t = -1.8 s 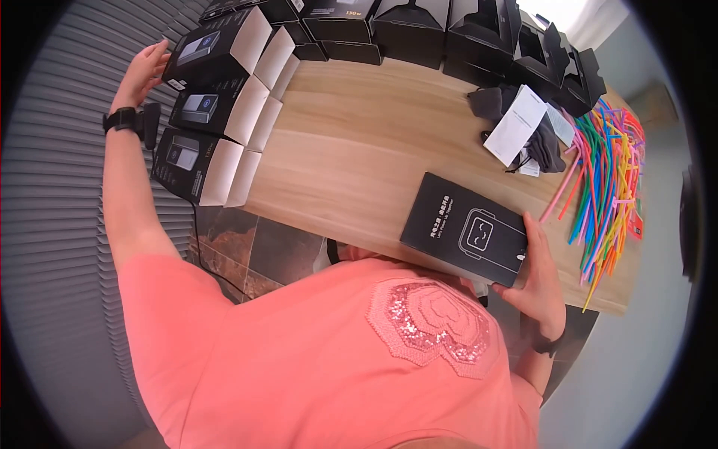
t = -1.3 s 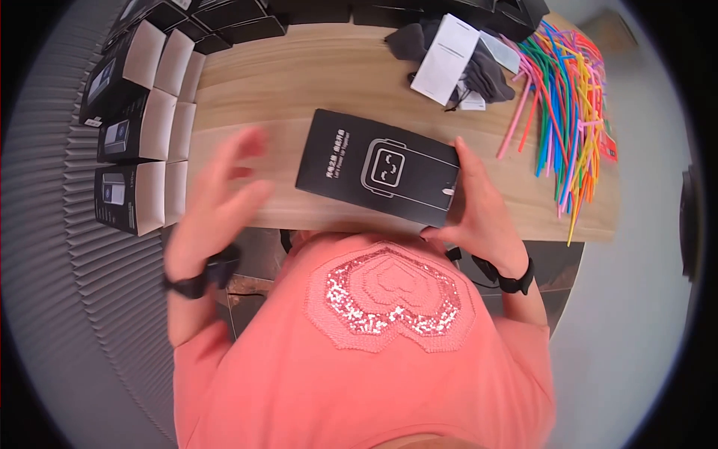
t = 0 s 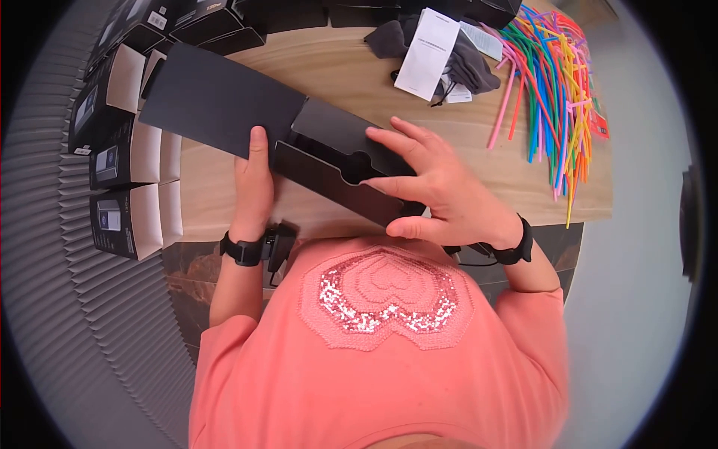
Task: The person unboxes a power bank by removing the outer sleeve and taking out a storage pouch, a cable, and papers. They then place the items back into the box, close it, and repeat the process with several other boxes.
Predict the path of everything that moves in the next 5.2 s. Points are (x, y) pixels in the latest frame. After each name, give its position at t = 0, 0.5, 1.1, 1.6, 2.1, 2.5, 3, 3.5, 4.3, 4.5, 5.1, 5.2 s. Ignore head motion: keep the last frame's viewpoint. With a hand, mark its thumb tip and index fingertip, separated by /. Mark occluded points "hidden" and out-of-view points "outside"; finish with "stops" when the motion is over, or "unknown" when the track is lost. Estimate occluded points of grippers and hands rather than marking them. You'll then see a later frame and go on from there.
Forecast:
black inner box with robot face: (342, 163) (354, 167) (358, 168) (366, 162) (359, 163) (358, 161) (357, 160) (365, 163) (377, 171) (371, 166) (475, 86) (512, 51)
dark gray storage pouch: hidden (351, 162) (351, 161) (509, 36) (484, 48) stops
white folded leaflet: hidden hidden hidden (366, 161) (333, 153) (339, 147) (388, 103) (444, 59) (388, 106) stops
left hand: (253, 128)/(267, 117) (299, 179)/(293, 145) (300, 176)/(295, 145) (298, 174)/(295, 145) (299, 173)/(297, 147) (298, 172)/(296, 149) (299, 172)/(298, 149) (298, 171)/(296, 147) (322, 208)/(317, 128) (325, 210)/(306, 119) (262, 19)/outside outside
right hand: (391, 229)/(376, 177) (416, 183)/(390, 147) (380, 172)/(358, 145) (508, 60)/(527, 41) (383, 184)/(353, 164) (393, 191)/(351, 163) (386, 180)/(368, 168) (472, 56)/(473, 33) (438, 166)/(432, 134) (439, 158)/(427, 136) (560, 126)/(553, 152) (590, 108)/(577, 135)

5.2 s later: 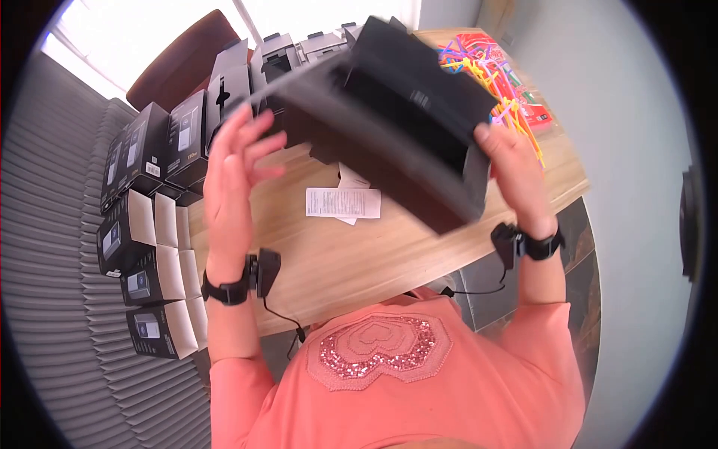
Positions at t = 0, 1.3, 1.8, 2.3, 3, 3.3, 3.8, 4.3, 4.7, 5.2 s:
black inner box with robot face: (398, 123) (407, 22) (391, 47) stops
white folded leaflet: (343, 203) (343, 203) (343, 203) (343, 203) (343, 203) (343, 203) (343, 203) (331, 170) (316, 186) (316, 186)
black printed power bank sleeve: (186, 137) (186, 137) (186, 137) (186, 137) (191, 137) (186, 143) (249, 250) (284, 253) (291, 262) (274, 262)
left hand: (230, 155)/(246, 120) (382, 112)/(362, 88) (380, 111)/(360, 91) (278, 123)/(246, 94) (206, 181)/(187, 147) (196, 181)/(171, 154) (268, 306)/(243, 278) (258, 238)/(232, 209) (248, 257)/(229, 276) (214, 257)/(210, 280)
right hand: (477, 127)/(480, 155) (441, 21)/(438, 33) (422, 45)/(429, 58) (426, 123)/(418, 115) (408, 201)/(395, 191) (408, 208)/(395, 196) (364, 263)/(351, 252) (340, 222)/(327, 192) (355, 286)/(319, 235) (429, 288)/(399, 211)

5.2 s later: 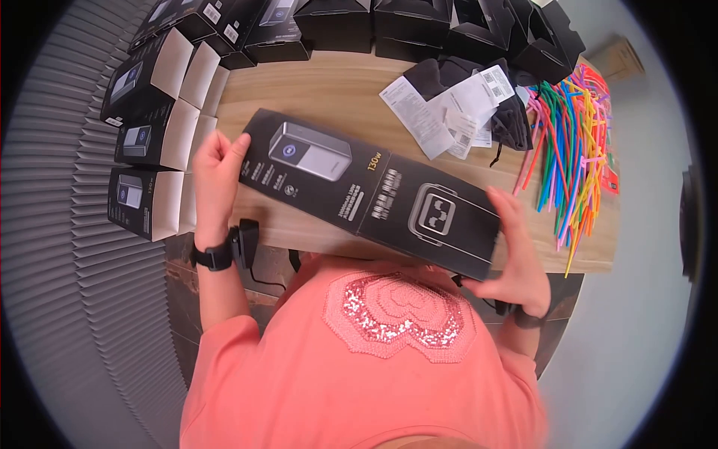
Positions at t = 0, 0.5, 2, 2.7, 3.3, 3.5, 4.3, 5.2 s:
black printed power bank sleeve: (309, 168) (308, 128) stops
black inner box with robot face: (432, 216) (436, 217) (434, 192) (439, 208) (438, 205) (437, 204) (436, 200) (441, 208)
dark gray storage pouch: hidden hidden (428, 190) (487, 140) (493, 88) stops
left hand: (242, 136)/(226, 161) (385, 252)/(416, 154) (383, 170)/(377, 166) (369, 176)/(378, 175) (371, 174)/(379, 177) (369, 176)/(376, 177) stops
right hand: (467, 281)/(487, 190) (471, 282)/(496, 199) (465, 225)/(463, 203) (514, 173)/(507, 157) (534, 166)/(546, 133) (499, 243)/(495, 218) (447, 236)/(433, 219) (525, 203)/(536, 175)

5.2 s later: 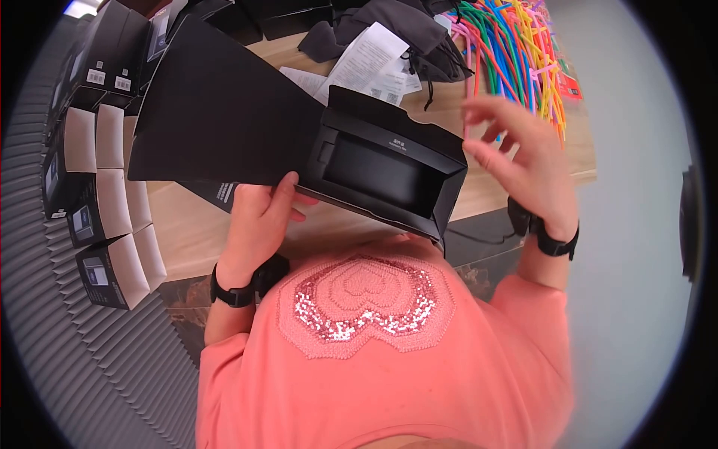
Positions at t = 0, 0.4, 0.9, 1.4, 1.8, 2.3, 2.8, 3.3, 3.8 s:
black printed power bank sleeve: (213, 191) (213, 191) (213, 191) (213, 191) (213, 191) (213, 191) (213, 191) (205, 145) (96, 245)
black inner box with robot face: (381, 174) (385, 174) (397, 156) (426, 113) outside outside outside stops
left hand: (293, 174)/(301, 169) (298, 181)/(296, 170) (195, 157)/(174, 124) (129, 44)/(146, 38) unknown
right hand: (471, 141)/(475, 105) (447, 172)/(453, 160) (480, 159)/(494, 181) (523, 150)/(530, 160) outside/(509, 9) outside outside (322, 178)/(306, 128) (310, 176)/(283, 130)

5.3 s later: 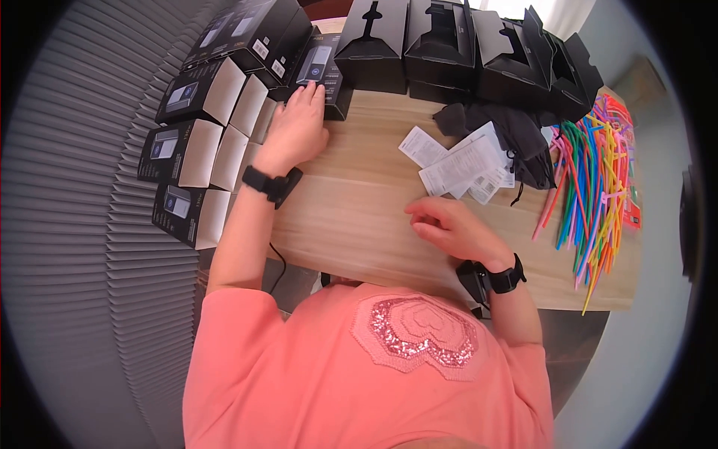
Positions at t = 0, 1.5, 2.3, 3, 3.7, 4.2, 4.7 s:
black printed power bank sleeve: (320, 73) (337, 131) (144, 230) (173, 215) stops
black inner box with robot face: hidden (484, 277) (434, 243) (423, 240) (410, 230) (389, 226) (388, 209)
left hand: (314, 127)/(316, 87) (286, 110)/(278, 114) (96, 232)/(100, 227) (102, 264)/(101, 244) (377, 220)/(367, 165) (331, 172)/(337, 163) (329, 177)/(332, 162)
right hand: (419, 229)/(410, 212) (507, 347)/(549, 265) (479, 295)/(483, 226) (466, 295)/(480, 219) (444, 289)/(477, 210) (433, 253)/(426, 213) (433, 204)/(413, 179)

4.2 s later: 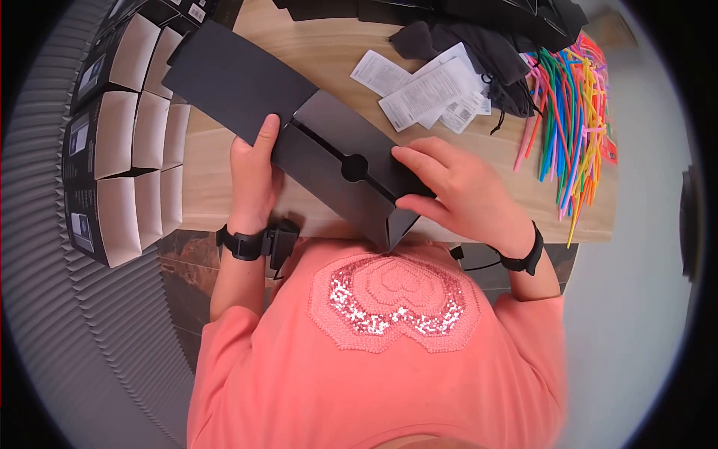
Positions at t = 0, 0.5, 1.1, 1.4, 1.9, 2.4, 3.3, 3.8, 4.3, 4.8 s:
black inner box with robot face: (353, 171) (349, 149) (346, 171) (349, 171) (352, 169) (355, 171) (354, 155) (358, 157) (362, 164) (361, 165)
dark gray storage pouch: hidden hidden (346, 156) (371, 146) (365, 190) (476, 67) (344, 40) stops
white folded leaflet: hidden hidden hidden hidden (352, 155) (352, 155) (352, 155) (328, 146) (398, 93) (406, 55)
left hand: (270, 116)/(276, 104) (268, 122)/(270, 105) (280, 154)/(279, 126) stops
right hand: (413, 197)/(399, 149) (407, 138)/(380, 108) (389, 182)/(392, 166) (441, 155)/(440, 153) (412, 220)/(413, 174) (499, 141)/(504, 91) (366, 158)/(349, 142) (368, 172)/(350, 148) (450, 111)/(415, 80) (477, 97)/(472, 53)

